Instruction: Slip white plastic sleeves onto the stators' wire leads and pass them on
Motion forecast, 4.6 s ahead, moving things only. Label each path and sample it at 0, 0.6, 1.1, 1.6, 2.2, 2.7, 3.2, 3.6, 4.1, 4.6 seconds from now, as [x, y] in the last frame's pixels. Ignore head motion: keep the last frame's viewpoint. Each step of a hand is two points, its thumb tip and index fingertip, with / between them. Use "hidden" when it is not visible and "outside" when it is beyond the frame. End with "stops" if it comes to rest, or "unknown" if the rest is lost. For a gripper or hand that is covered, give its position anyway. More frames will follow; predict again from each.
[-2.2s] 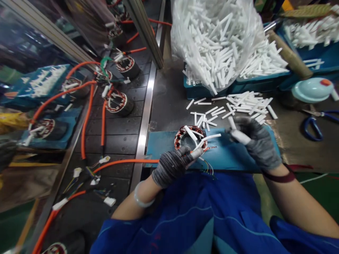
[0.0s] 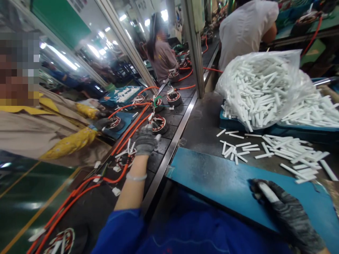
copper-wound stator with orange cable: [158, 125] [171, 142] [207, 168] [205, 173] [208, 166] [205, 167] [207, 168] [210, 169] [213, 169] [214, 169]
left hand: [160, 138]/[152, 127] [184, 148]/[180, 141] [188, 156]/[189, 141] [197, 184]/[201, 172] [176, 164]/[176, 153] [186, 156]/[192, 147] [203, 171]/[204, 165] [205, 172]/[207, 167] [221, 180]/[221, 167] [197, 183]/[205, 171]
right hand: [258, 186]/[253, 184] [255, 186]/[250, 181] [207, 186]/[202, 173] [220, 179]/[212, 171] [217, 182]/[209, 170] [211, 174]/[207, 165] [210, 176]/[210, 171] [211, 172]/[209, 169] [229, 175]/[227, 167] [244, 167]/[238, 162]

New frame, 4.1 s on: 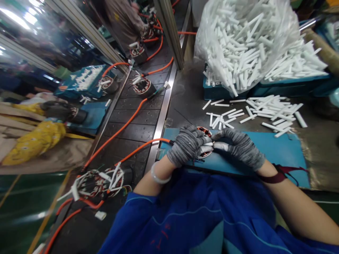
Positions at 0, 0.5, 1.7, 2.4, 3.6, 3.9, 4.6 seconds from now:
copper-wound stator with orange cable: [201, 143] [201, 142] [194, 131] [189, 130] [187, 129] [187, 127] [178, 132]
white plastic sleeve: hidden hidden [209, 141] [194, 139] [198, 132] [201, 132] [196, 126]
left hand: [209, 150]/[209, 139] [188, 159]/[194, 146] [181, 149]/[184, 144] [181, 142]/[186, 135] [180, 141]/[184, 134] [180, 141]/[184, 134] [179, 143]/[176, 133]
right hand: [216, 144]/[214, 138] [230, 134]/[225, 131] [217, 146]/[210, 142] [199, 139]/[199, 146] [198, 133]/[196, 127] unknown

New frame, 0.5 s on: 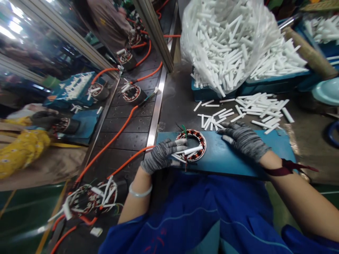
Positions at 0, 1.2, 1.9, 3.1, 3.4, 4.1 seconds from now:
copper-wound stator with orange cable: [192, 145] [183, 135] [178, 134] [177, 133] [176, 131] [170, 136]
white plastic sleeve: hidden [199, 143] [186, 142] [190, 134] [193, 134] [189, 128]
left hand: [182, 162]/[187, 149] [174, 152]/[176, 148] [173, 146]/[179, 138] [173, 144]/[177, 137] [172, 145]/[177, 137] [173, 146]/[170, 137]
right hand: [222, 134]/[217, 131] [208, 148]/[200, 144] [191, 142]/[192, 149] [190, 135]/[188, 129] unknown

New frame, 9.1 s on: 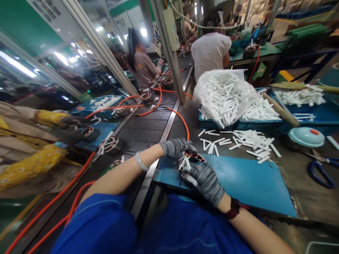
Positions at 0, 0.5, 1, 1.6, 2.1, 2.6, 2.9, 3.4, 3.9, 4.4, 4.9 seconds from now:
copper-wound stator with orange cable: [191, 164] [198, 165] [200, 165] [198, 164] [199, 163] [200, 163] [200, 163] [199, 163] [201, 164] [203, 166] [199, 159]
left hand: [186, 154]/[195, 153] [191, 171]/[193, 156] [201, 169]/[202, 164] unknown
right hand: [186, 175]/[183, 168] [205, 172]/[201, 166] [209, 172]/[204, 164] [203, 170]/[200, 166] [204, 170]/[203, 170] [201, 167]/[200, 167] [204, 168]/[199, 165] [202, 168]/[202, 169] [202, 169]/[201, 168] [216, 171]/[216, 167] [212, 163]/[213, 157]

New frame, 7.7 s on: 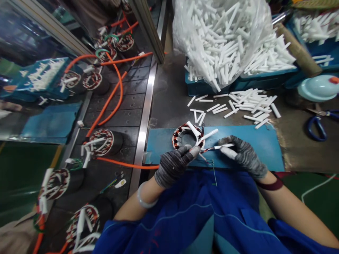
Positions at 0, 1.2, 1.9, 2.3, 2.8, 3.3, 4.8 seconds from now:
copper-wound stator with orange cable: [188, 140] [194, 147] [157, 145] [103, 138] [51, 143] stops
white plastic sleeve: [224, 146] [222, 149] [191, 135] hidden hidden hidden hidden
left hand: [191, 154]/[198, 148] [199, 162]/[203, 157] [178, 144]/[176, 136] [129, 133]/[119, 132] [124, 121]/[110, 114] [154, 98]/[146, 89] [152, 98]/[148, 93]
right hand: [220, 148]/[219, 144] [229, 142]/[224, 143] [235, 144]/[228, 142] [234, 143]/[226, 143] [231, 146]/[225, 144] [222, 153]/[216, 148] [223, 153]/[218, 148]

